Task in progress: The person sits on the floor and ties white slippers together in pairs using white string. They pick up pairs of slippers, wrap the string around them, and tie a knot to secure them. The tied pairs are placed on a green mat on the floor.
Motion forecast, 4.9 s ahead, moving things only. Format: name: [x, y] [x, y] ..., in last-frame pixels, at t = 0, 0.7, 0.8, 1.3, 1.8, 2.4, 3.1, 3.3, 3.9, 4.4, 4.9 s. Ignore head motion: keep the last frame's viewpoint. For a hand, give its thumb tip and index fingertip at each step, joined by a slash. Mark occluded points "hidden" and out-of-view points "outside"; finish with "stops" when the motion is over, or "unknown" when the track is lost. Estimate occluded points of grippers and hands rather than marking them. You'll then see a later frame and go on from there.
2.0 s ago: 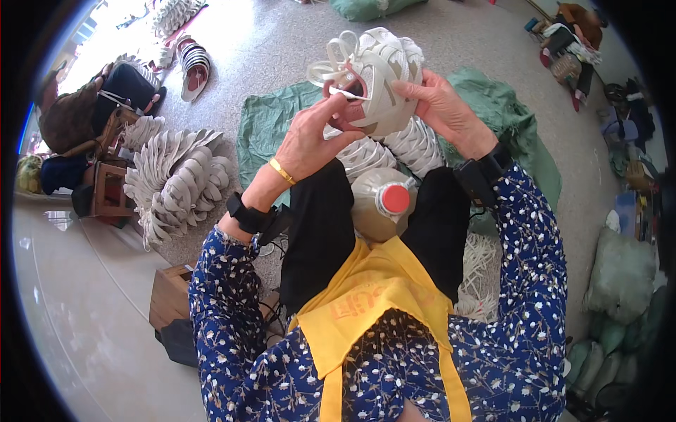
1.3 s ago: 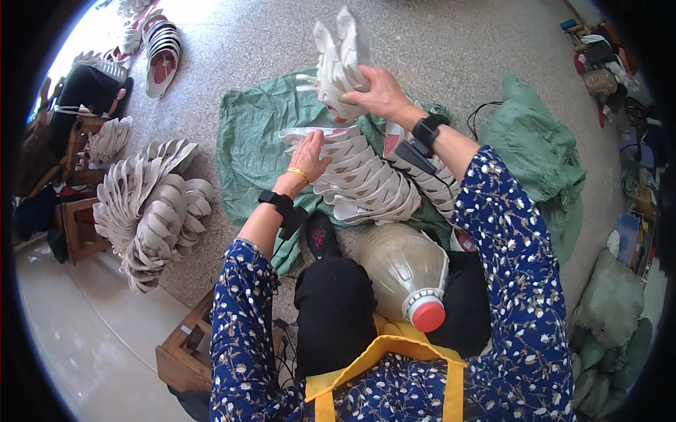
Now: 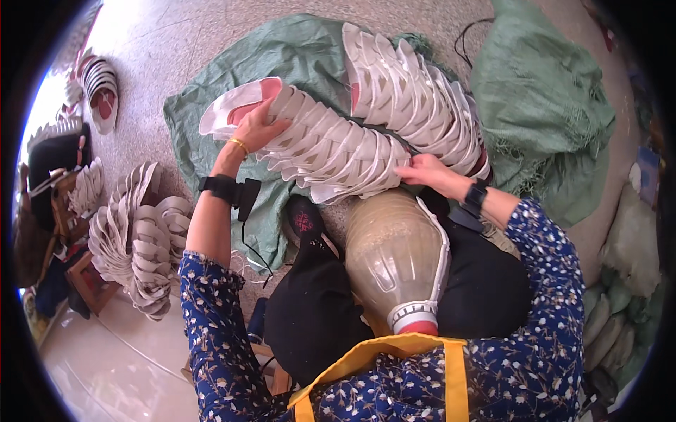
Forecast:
long stack of white slipper uppers: [315, 142] [354, 156] [361, 155] [365, 155] [408, 144] stops
long stack of white slipper uppers: [414, 97] [414, 97] [414, 97] [414, 97] [419, 104] [422, 104] [384, 79] [379, 79] [363, 80] [360, 81] [372, 80]
white slipper upper with red lining: hidden hidden hidden [495, 194] [495, 194] [495, 194] [495, 194] [495, 194] [495, 194] [481, 155] [490, 151]
left hand: [288, 122]/[281, 97] [297, 133]/[298, 131] [299, 130]/[301, 126] [285, 107]/[262, 99] [375, 91]/[354, 86] [404, 97]/[397, 88] [354, 57]/[341, 53] [348, 60]/[336, 56] [332, 73]/[320, 66] [322, 75]/[298, 74] [463, 133]/[450, 115]
right hand: [399, 172]/[398, 168] [420, 161]/[410, 155] [421, 163]/[411, 157] [487, 142]/[493, 134] [485, 180]/[491, 161] [481, 165]/[498, 134] [456, 122]/[458, 94] [447, 121]/[452, 97] [464, 145]/[481, 122] [487, 178]/[484, 172] [476, 177]/[494, 157]

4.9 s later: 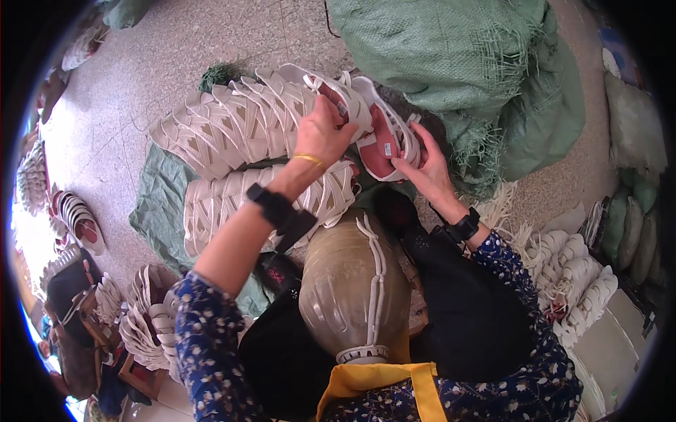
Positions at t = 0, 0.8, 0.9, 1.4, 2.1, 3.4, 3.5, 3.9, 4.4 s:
long stack of white slipper uppers: [254, 121] [250, 121] [252, 118] [254, 116] [261, 114] [260, 113] [263, 113] [260, 109] [253, 114]
white slipper upper with red lining: [386, 132] [357, 98] [367, 90] [385, 93] hidden hidden hidden hidden hidden
flat green woven sack: [174, 190] [174, 190] [174, 190] [174, 190] [174, 190] [238, 169] [243, 167] [243, 160] [152, 207]
left hand: [354, 126]/[332, 115] [326, 131]/[314, 136] [323, 132]/[312, 135] [320, 138]/[314, 132] [323, 134]/[318, 130] [321, 161]/[301, 144] [331, 153]/[309, 138] [361, 137]/[329, 127] [350, 145]/[322, 138]
right hand: [396, 162]/[412, 127] [368, 131]/[385, 84] [383, 112]/[405, 76] [395, 121]/[421, 86] [354, 129]/[355, 98] [383, 81]/[386, 85] [378, 84]/[382, 78] [366, 71]/[367, 64] [348, 141]/[371, 102]

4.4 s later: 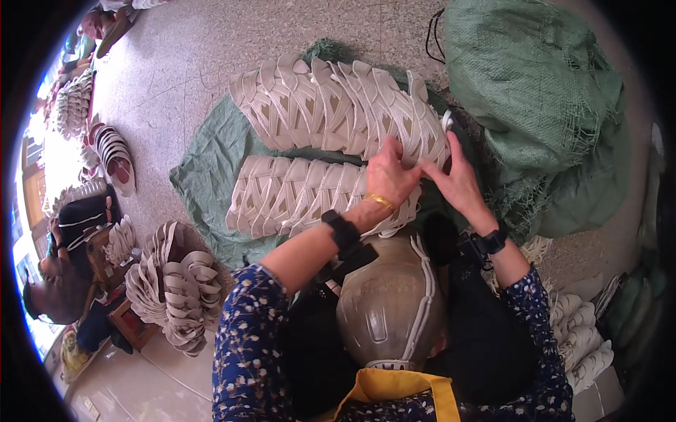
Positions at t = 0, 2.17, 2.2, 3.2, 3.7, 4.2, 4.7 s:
long stack of white slipper uppers: [343, 109] [317, 119] [312, 121] [294, 135] stops
white string: hidden hidden hidden [270, 319] [268, 297] [206, 322] [249, 378]
left hand: [423, 166]/[399, 151] [284, 127]/[276, 121] [278, 128]/[269, 124] [260, 289]/[262, 294] [287, 290]/[291, 294] [211, 326]/[228, 325] [252, 342]/[255, 338]
right hand: [424, 162]/[450, 131] [381, 146]/[404, 111] [379, 146]/[401, 111] [455, 147]/[466, 116] [481, 145]/[484, 127] [259, 274]/[265, 256] [240, 343]/[245, 334]

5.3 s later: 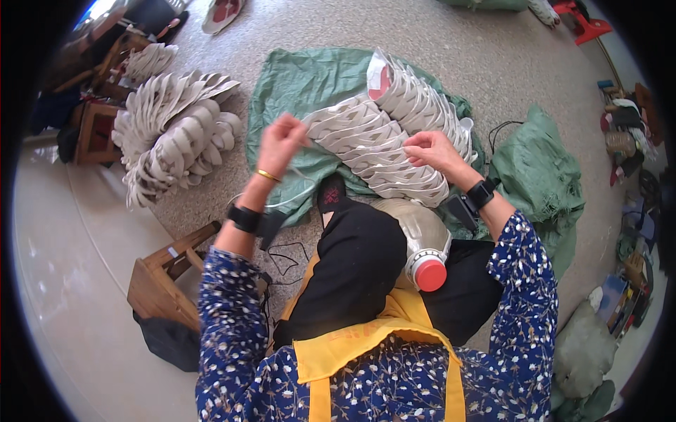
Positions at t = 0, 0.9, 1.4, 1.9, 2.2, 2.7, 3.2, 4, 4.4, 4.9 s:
long stack of white slipper uppers: [372, 150] [391, 125] [401, 125] [401, 120] [395, 119] [384, 114] [385, 117] [379, 121] stops
white string: [349, 132] [276, 137] [286, 135] [277, 136] [272, 138] [268, 139] stops
left hand: [303, 126]/[302, 132] [355, 104]/[347, 103] [375, 133]/[371, 120] [361, 125]/[356, 120] [355, 127]/[351, 122] [348, 127]/[348, 120] [345, 125]/[346, 121] [339, 126]/[347, 129] [333, 135]/[344, 136] [333, 127]/[343, 132]
right hand: [407, 148]/[405, 149] [413, 154]/[416, 150] [404, 162]/[406, 140] [397, 150]/[405, 132] [393, 149]/[405, 141] [391, 143]/[385, 132] [383, 139]/[375, 130] [367, 132]/[368, 121] [363, 134]/[363, 123] [361, 129]/[362, 120]

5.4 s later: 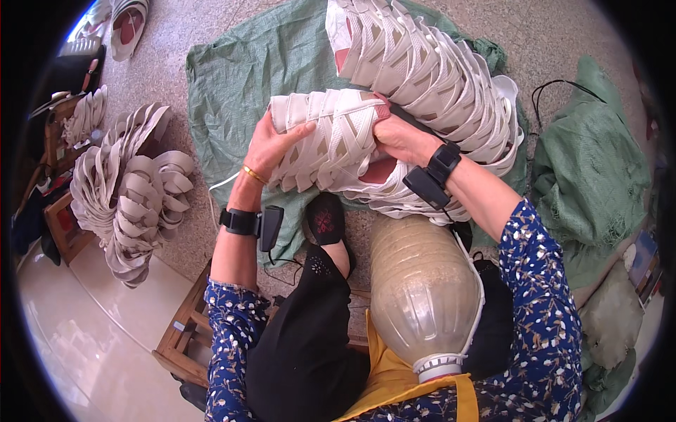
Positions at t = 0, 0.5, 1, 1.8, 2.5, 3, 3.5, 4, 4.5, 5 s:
long stack of white slipper uppers: [349, 148] [347, 142] [335, 140] [366, 155] [375, 155] [381, 156] [388, 161] [385, 160] stops
white string: [220, 185] [219, 182] [218, 178] [409, 143] [402, 136] [468, 165] [471, 197] hidden hidden hidden
left hand: [312, 123]/[302, 108] [317, 106]/[305, 96] [362, 146]/[364, 116] [390, 150]/[399, 133] [394, 150]/[393, 146] [400, 169]/[406, 169] [408, 172]/[420, 163] [408, 173]/[412, 168] [427, 182]/[434, 169] [427, 171]/[436, 169]
right hand: [347, 126]/[337, 117] [353, 116]/[342, 108] [356, 128]/[349, 109] [417, 136]/[412, 143] [415, 170]/[412, 149] [480, 184]/[481, 178] [469, 205]/[461, 197] [449, 193]/[444, 183] [445, 192]/[442, 179] [441, 188]/[449, 160]

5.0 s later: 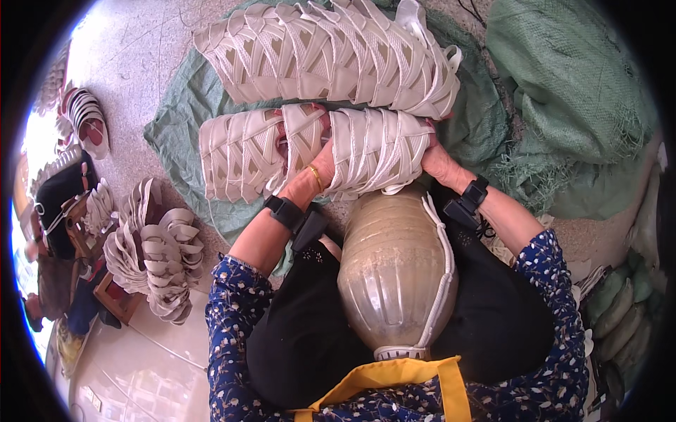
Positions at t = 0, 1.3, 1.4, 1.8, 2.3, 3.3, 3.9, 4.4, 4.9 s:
long stack of white slipper uppers: [319, 150] [314, 151] [321, 149] [317, 150] [304, 154] [314, 154] [306, 157] [312, 155] [314, 153]
white string: hidden hidden hidden hidden hidden hidden hidden [416, 150] [444, 130]
left hand: [366, 142]/[380, 134] [331, 154]/[327, 148] [321, 157]/[310, 144] [309, 155]/[286, 135] [286, 163]/[275, 144] [243, 141]/[248, 140] [363, 171]/[356, 134] [362, 171]/[352, 131] [362, 153]/[349, 124]
right hand: [396, 151]/[397, 117] [395, 166]/[388, 137] [398, 163]/[394, 132] [395, 163]/[387, 138] [366, 156]/[359, 132] [378, 152]/[368, 135] [379, 149]/[366, 135] [430, 154]/[424, 155] [467, 116]/[462, 119]

